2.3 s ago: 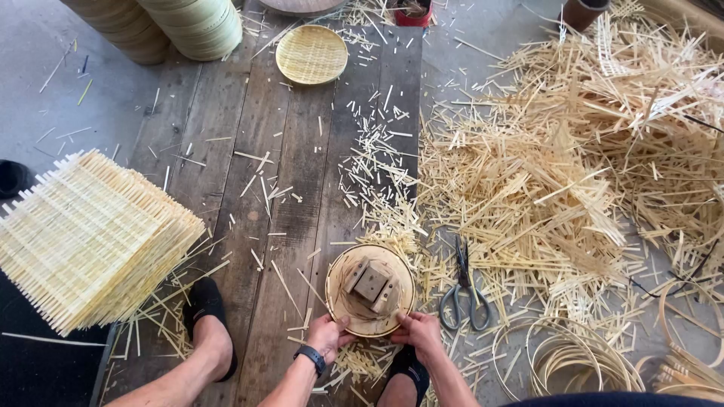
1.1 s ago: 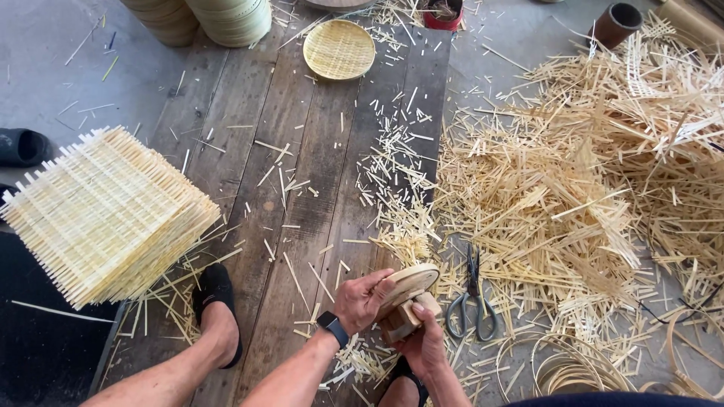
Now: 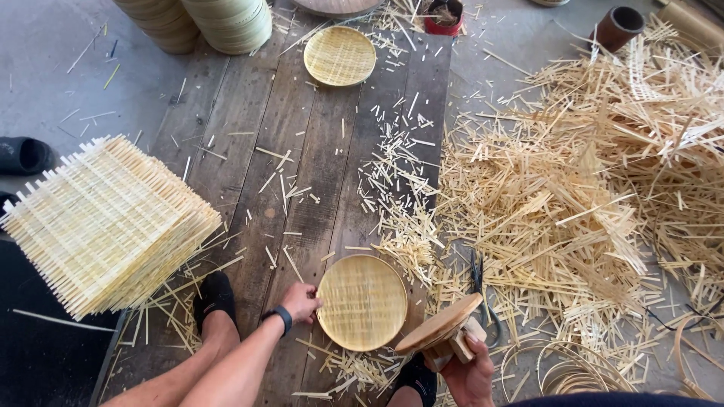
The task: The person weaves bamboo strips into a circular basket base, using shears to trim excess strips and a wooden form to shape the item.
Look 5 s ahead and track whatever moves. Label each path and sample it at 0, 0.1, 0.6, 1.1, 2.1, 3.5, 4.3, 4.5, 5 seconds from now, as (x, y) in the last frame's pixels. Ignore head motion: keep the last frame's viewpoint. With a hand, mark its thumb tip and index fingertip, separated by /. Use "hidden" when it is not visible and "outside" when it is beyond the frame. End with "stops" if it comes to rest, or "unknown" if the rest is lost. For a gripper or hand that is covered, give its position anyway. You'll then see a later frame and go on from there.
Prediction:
round wooden form with handle: (443, 327) (445, 331) (445, 341) (390, 304) (358, 288) hidden hidden hidden hidden
round woven bamboo tray: (362, 302) (359, 309) (340, 62) (320, 46) stops
woven bamboo basket base: (95, 222) (95, 222) (95, 222) (95, 222) (71, 202) (356, 296) (358, 276) (363, 286) (363, 286)
thin bamboo hoop: hidden hidden hidden hidden hidden hidden outside (606, 363) (433, 374)
left hand: (321, 302)/(321, 299) (321, 295)/(321, 291) (332, 153)/(336, 165) (358, 295)/(362, 292) (100, 211)/(103, 210) (319, 295)/(308, 284) (345, 336)/(373, 296) (388, 313)/(388, 283) (409, 294)/(425, 291)
right hand: (473, 337)/(453, 318) (475, 342)/(456, 321) (475, 353)/(456, 329) (442, 307)/(408, 302) (410, 320)/(395, 317) (391, 309)/(400, 302) (553, 405)/(564, 404) (568, 381)/(573, 384) (428, 317)/(438, 297)

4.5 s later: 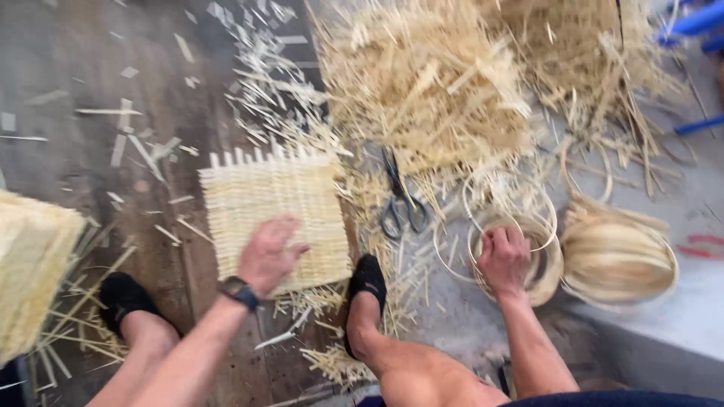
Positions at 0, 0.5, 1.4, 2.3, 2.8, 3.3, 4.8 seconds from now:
thin bamboo hoop: (509, 210) (348, 320) (216, 214) (271, 236) (280, 235) stops
left hand: (308, 248)/(298, 218) (300, 246)/(318, 233) (67, 233)/(108, 236) (217, 235)/(212, 231) (231, 242)/(221, 238) (235, 248)/(228, 242) (265, 190)/(268, 185)
right hand: (482, 237)/(487, 238) (318, 276)/(319, 253) (337, 172)/(306, 194) (321, 219)/(326, 212) (326, 219)/(331, 211) (327, 220)/(332, 214) (273, 233)/(263, 210)

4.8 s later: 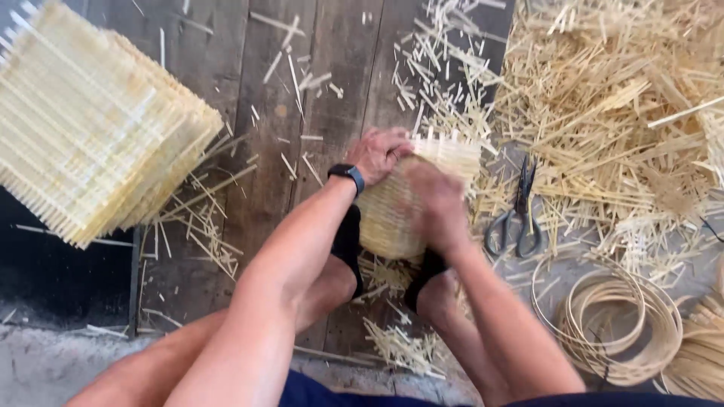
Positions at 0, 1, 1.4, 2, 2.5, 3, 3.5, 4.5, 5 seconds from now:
round wooden form with handle: hidden (454, 198) (398, 235) (401, 228) (412, 228) (439, 228) (436, 230) (428, 215) (418, 228)
woven bamboo basket base: (409, 198) (441, 215) (400, 233) (405, 228) (414, 230) (439, 229) (433, 230) (424, 216) (416, 226)
thin bamboo hoop: (402, 206) (398, 227) (397, 236) (397, 229) (410, 230) (434, 228) (432, 228) (425, 214) (417, 229)
dark metal shears: (520, 210) (520, 210) (513, 226) (525, 257) (496, 261) (495, 230) (483, 228) (489, 229) (491, 236)
left hand: (407, 153)/(410, 148) (432, 239)/(437, 218) (391, 264)/(368, 230) (415, 250)/(404, 188) (431, 249)/(418, 189) (450, 252)/(453, 194) (427, 257)/(462, 203) (442, 249)/(453, 184) (430, 254)/(443, 208)
right hand: (401, 205)/(403, 178) (605, 268)/(604, 268) (495, 258)/(523, 248) (480, 275)/(482, 276) (484, 274)/(507, 275) (499, 252)/(517, 248) (489, 243)/(505, 234) (501, 240)/(509, 232) (495, 245)/(505, 240)

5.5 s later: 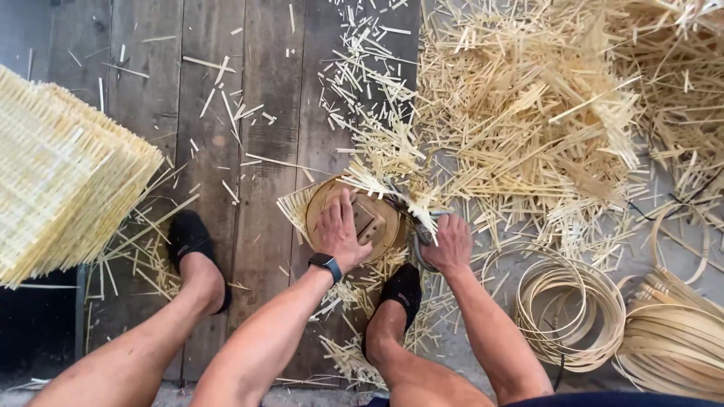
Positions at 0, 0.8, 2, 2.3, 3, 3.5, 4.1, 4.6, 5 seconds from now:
round wooden form with handle: (355, 220) (359, 220) (359, 228) (360, 229) (361, 233) (358, 235) (355, 235) (373, 243) (373, 242)
woven bamboo basket base: (351, 218) (355, 222) (357, 224) (359, 227) (361, 233) (358, 235) (355, 236) (375, 240) (374, 239)
thin bamboo hoop: (354, 220) (359, 221) (359, 228) (360, 229) (361, 233) (358, 235) (355, 236) (375, 240) (374, 239)
dark metal shears: (416, 220) (416, 228) (430, 229) (419, 225) (419, 216) (410, 217) (449, 211) (536, 211) (536, 211)
left hand: (372, 241)/(343, 186) (386, 234)/(332, 199) (374, 258)/(379, 205) (373, 266)/(382, 208) (388, 245)/(376, 198) (378, 268)/(389, 226) (374, 266)/(390, 248) (388, 196)/(382, 191) (387, 193)/(383, 187)
right hand: (418, 231)/(439, 220) (421, 249)/(441, 241) (436, 230)/(452, 229) (421, 228)/(444, 225) (421, 230)/(446, 218) (415, 231)/(442, 225) (442, 225)/(458, 229) (418, 233)/(423, 230) (418, 229)/(420, 230)

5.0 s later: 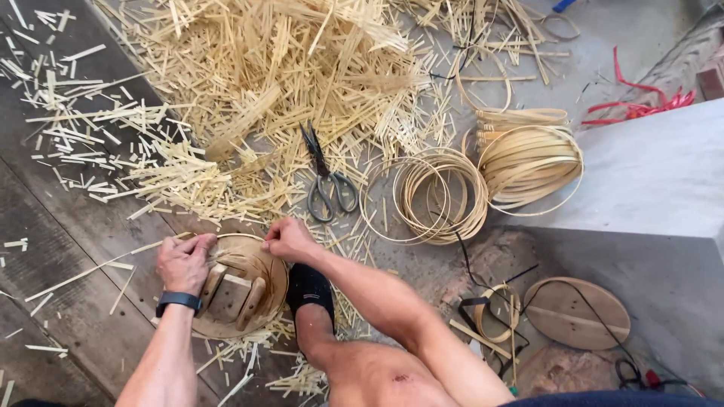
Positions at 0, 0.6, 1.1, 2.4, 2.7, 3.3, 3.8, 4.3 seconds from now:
round wooden form with handle: (234, 291) (232, 278) (212, 261) (194, 248) (217, 252) (227, 244) (255, 255) (260, 273)
woven bamboo basket base: (233, 287) (231, 276) (213, 260) (190, 249) (194, 247) (206, 236) (146, 284) (119, 276)
thin bamboo hoop: (233, 287) (231, 276) (213, 260) (190, 249) (194, 247) (206, 236) (146, 284) (119, 276)
left hand: (210, 239)/(204, 236) (182, 292)/(178, 290) (203, 304)/(200, 291) (162, 280)/(153, 266) (185, 272)/(166, 257) (186, 255)/(175, 243) (70, 303)/(86, 297) (127, 325)/(128, 316)
right hand: (264, 246)/(268, 244) (275, 247)/(280, 240) (270, 244)/(272, 245) (442, 126)/(450, 125) (232, 262)/(253, 203) (227, 258)/(254, 222) (279, 249)/(268, 223) (298, 240)/(284, 241)

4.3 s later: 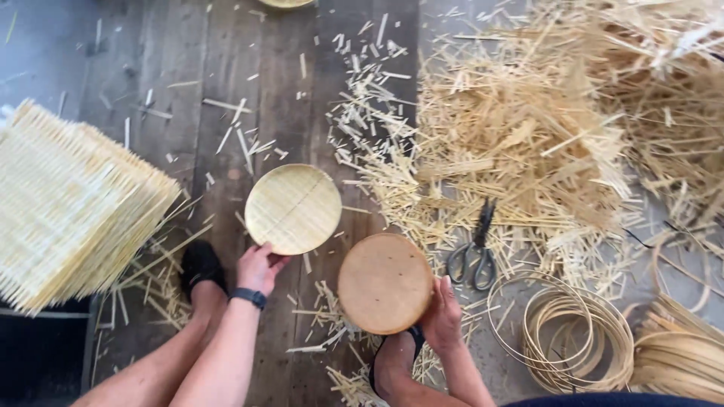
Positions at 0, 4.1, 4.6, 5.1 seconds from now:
round wooden form with handle: (385, 283) (354, 235) hidden hidden
woven bamboo basket base: (293, 209) outside outside hidden
square woven bamboo mat: (47, 201) hidden (324, 196) (341, 238)
right hand: (435, 283)/(416, 274) (406, 265)/(395, 262) (450, 248)/(418, 243) (382, 254)/(383, 246)

